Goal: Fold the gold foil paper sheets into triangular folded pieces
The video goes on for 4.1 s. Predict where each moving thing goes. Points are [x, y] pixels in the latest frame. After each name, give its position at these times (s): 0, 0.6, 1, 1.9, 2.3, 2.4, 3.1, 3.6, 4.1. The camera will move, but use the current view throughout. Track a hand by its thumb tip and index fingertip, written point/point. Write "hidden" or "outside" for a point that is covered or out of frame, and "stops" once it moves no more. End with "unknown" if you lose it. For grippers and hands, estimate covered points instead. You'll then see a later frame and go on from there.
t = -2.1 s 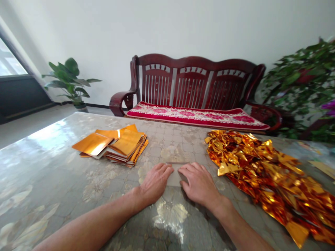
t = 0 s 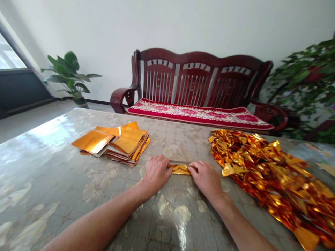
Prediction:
left hand: [170, 167]/[168, 169] [170, 167]/[168, 168] [169, 167]/[167, 164] [176, 177]/[182, 173] [173, 179]/[180, 170] [173, 181]/[180, 172] [177, 183]/[178, 179] [179, 175]/[176, 176] [166, 167]/[173, 168]
right hand: [190, 166]/[189, 169] [191, 166]/[189, 169] [190, 167]/[189, 168] [191, 167]/[189, 167] [184, 182]/[183, 170] [187, 183]/[187, 169] [185, 176]/[183, 180] [185, 174]/[184, 175] [182, 169]/[182, 172]

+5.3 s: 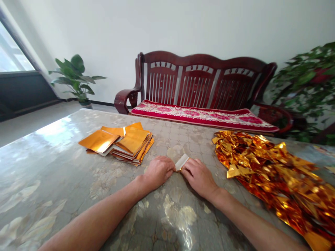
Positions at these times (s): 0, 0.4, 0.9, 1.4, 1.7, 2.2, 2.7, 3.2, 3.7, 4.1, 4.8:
left hand: [172, 170]/[175, 173] [172, 171]/[174, 174] [172, 170]/[173, 174] [173, 172]/[173, 174] [174, 171]/[172, 174] [176, 168]/[174, 171] [175, 169]/[175, 171] [175, 169]/[174, 170] [178, 172]/[183, 171] [178, 173]/[182, 170] [179, 176]/[180, 175]
right hand: [182, 168]/[184, 173] [182, 168]/[182, 171] [183, 168]/[183, 171] [183, 170]/[183, 172] [182, 170]/[183, 172] [182, 169]/[181, 171] [185, 167]/[182, 165] [186, 167]/[184, 164] [187, 167]/[187, 168] stops

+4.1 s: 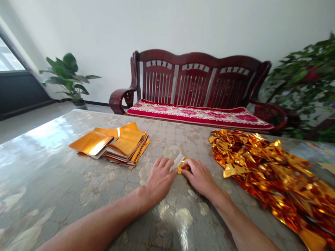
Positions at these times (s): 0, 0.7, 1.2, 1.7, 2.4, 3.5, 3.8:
gold foil paper sheet: [178, 165] [179, 166] [179, 165] [179, 166] [179, 165] [183, 176] [184, 177]
left hand: [173, 175]/[177, 171] [175, 178]/[175, 176] [178, 181]/[175, 180] [179, 188]/[176, 179] [177, 174]/[177, 173] [183, 188]/[184, 179] [183, 188]/[183, 177]

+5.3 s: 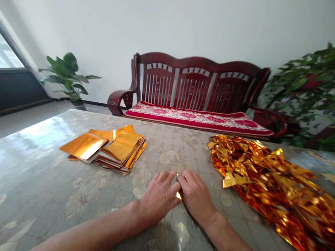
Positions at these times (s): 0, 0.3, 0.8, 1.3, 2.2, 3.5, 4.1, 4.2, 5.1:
right hand: [181, 180]/[179, 184] [181, 181]/[179, 184] [181, 181]/[179, 184] [182, 180]/[179, 184] [182, 180]/[178, 179] stops

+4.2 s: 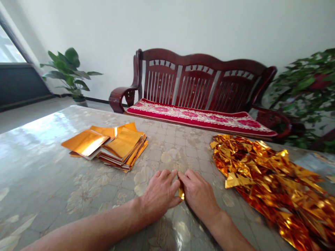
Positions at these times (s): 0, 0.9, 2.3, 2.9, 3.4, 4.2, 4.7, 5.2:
gold foil paper sheet: [181, 188] [181, 186] [183, 187] [178, 180] [176, 180] [177, 181] [175, 181] [175, 184]
left hand: [179, 197]/[178, 182] [181, 197]/[178, 186] [181, 198]/[183, 186] [172, 182]/[176, 178] [171, 191]/[173, 190] [170, 178]/[171, 179] [169, 178]/[171, 168] [167, 174]/[168, 175]
right hand: [183, 180]/[178, 177] [186, 177]/[181, 177] [198, 182]/[190, 187] [190, 186]/[185, 188] [184, 184]/[179, 187] [183, 179]/[180, 172] [183, 181]/[187, 178] [183, 180]/[185, 181]

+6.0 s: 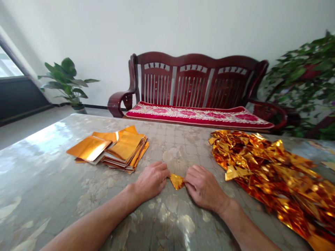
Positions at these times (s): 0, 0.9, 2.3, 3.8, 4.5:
left hand: [165, 176]/[169, 180] [170, 181]/[168, 178] [177, 177]/[176, 179] [176, 169]/[178, 166] [182, 172]/[175, 174]
right hand: [187, 180]/[188, 186] [184, 181]/[185, 179] [182, 176]/[181, 176] [181, 175]/[178, 160] [181, 172]/[179, 172]

